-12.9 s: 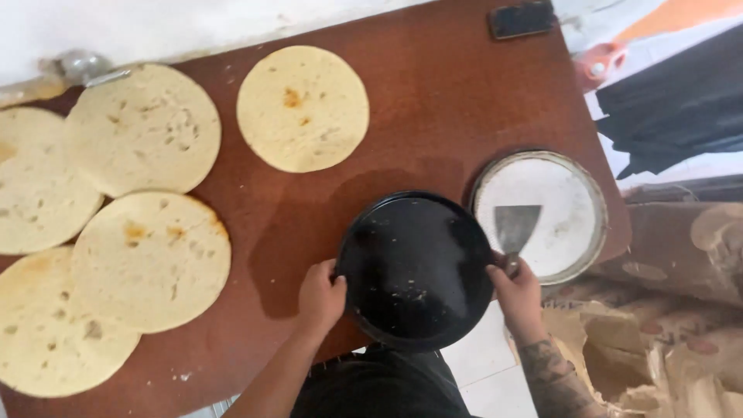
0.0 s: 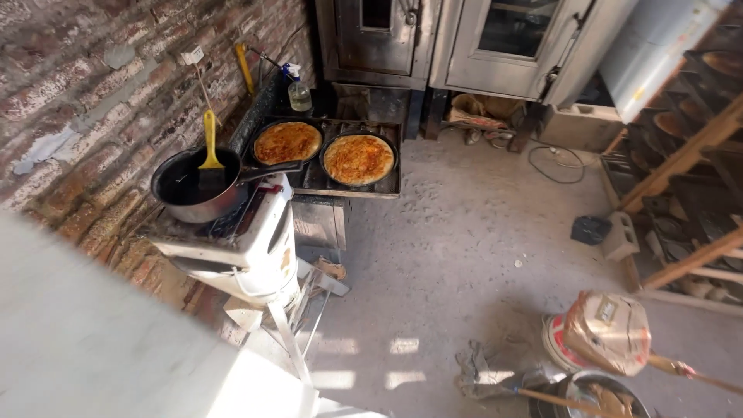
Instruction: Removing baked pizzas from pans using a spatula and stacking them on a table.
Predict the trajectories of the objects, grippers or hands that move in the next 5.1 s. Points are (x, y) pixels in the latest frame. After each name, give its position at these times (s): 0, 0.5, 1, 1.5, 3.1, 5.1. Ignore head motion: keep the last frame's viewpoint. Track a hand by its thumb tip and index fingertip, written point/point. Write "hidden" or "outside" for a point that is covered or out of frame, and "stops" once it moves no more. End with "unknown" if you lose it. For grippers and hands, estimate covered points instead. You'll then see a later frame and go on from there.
round black pizza pan: (359, 161) (359, 161) (360, 160) (363, 149) outside hidden
round baked pizza base: (358, 159) (358, 159) (359, 160) (362, 149) outside hidden
round black pizza pan: (287, 145) (287, 145) (287, 145) (289, 141) outside hidden
round baked pizza base: (287, 143) (287, 143) (287, 143) (289, 139) outside hidden

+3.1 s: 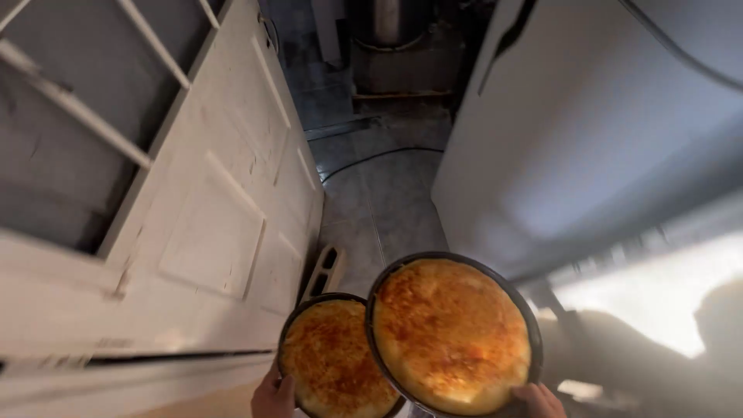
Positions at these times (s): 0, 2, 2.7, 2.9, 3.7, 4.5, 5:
round black pizza pan: (340, 360) hidden (108, 14) outside outside outside outside
round baked pizza base: (340, 361) hidden (100, 0) outside hidden hidden hidden
round black pizza pan: (454, 336) hidden hidden outside outside outside outside
round baked pizza base: (452, 336) hidden hidden outside hidden hidden hidden

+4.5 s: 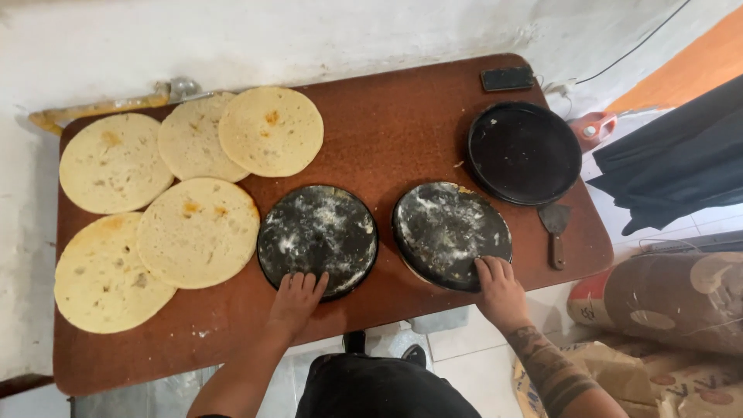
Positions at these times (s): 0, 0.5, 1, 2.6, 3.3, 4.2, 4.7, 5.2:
metal spatula: (555, 229) (555, 229) (555, 229) hidden hidden hidden (543, 250) (540, 237)
round black pizza pan: (452, 236) (452, 237) (450, 244) (407, 214) (460, 220) (515, 149) stops
left hand: (301, 287)/(326, 275) (342, 313)/(349, 293) (405, 247)/(393, 251) (361, 242)/(397, 242) (448, 237)/(452, 246) (493, 197)/(496, 195) (420, 269)/(425, 255) (278, 255)/(265, 253)
right hand: (473, 292)/(480, 261) (472, 292)/(474, 262) (472, 301)/(470, 274) unknown

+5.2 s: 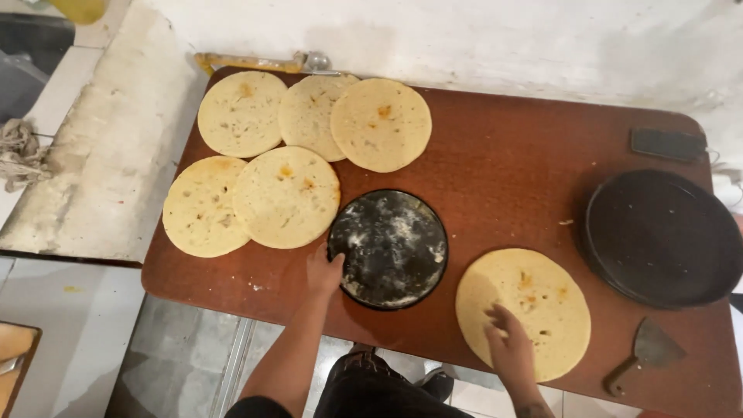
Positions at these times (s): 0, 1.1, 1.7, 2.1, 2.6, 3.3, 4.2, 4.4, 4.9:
round black pizza pan: (387, 248) (392, 253) (397, 251) (402, 246) (394, 254) (371, 293) (387, 257) (418, 244) (406, 293)
round baked pizza base: hidden hidden hidden hidden hidden hidden hidden (379, 252) (384, 294)
left hand: (339, 253)/(329, 245) (338, 238)/(329, 244) (337, 230)/(322, 243) (342, 234)/(333, 243) (347, 282)/(336, 269) (337, 339)/(333, 345) (304, 290)/(340, 273) (325, 288)/(353, 281) (326, 319)/(330, 314)
right hand: (490, 325)/(494, 307) (427, 261)/(447, 269) (445, 267)/(444, 277) (443, 267)/(457, 278) (410, 220)/(436, 216) (385, 354)/(383, 320) (391, 319)/(379, 281) (406, 293)/(414, 262) (424, 306)/(427, 297)

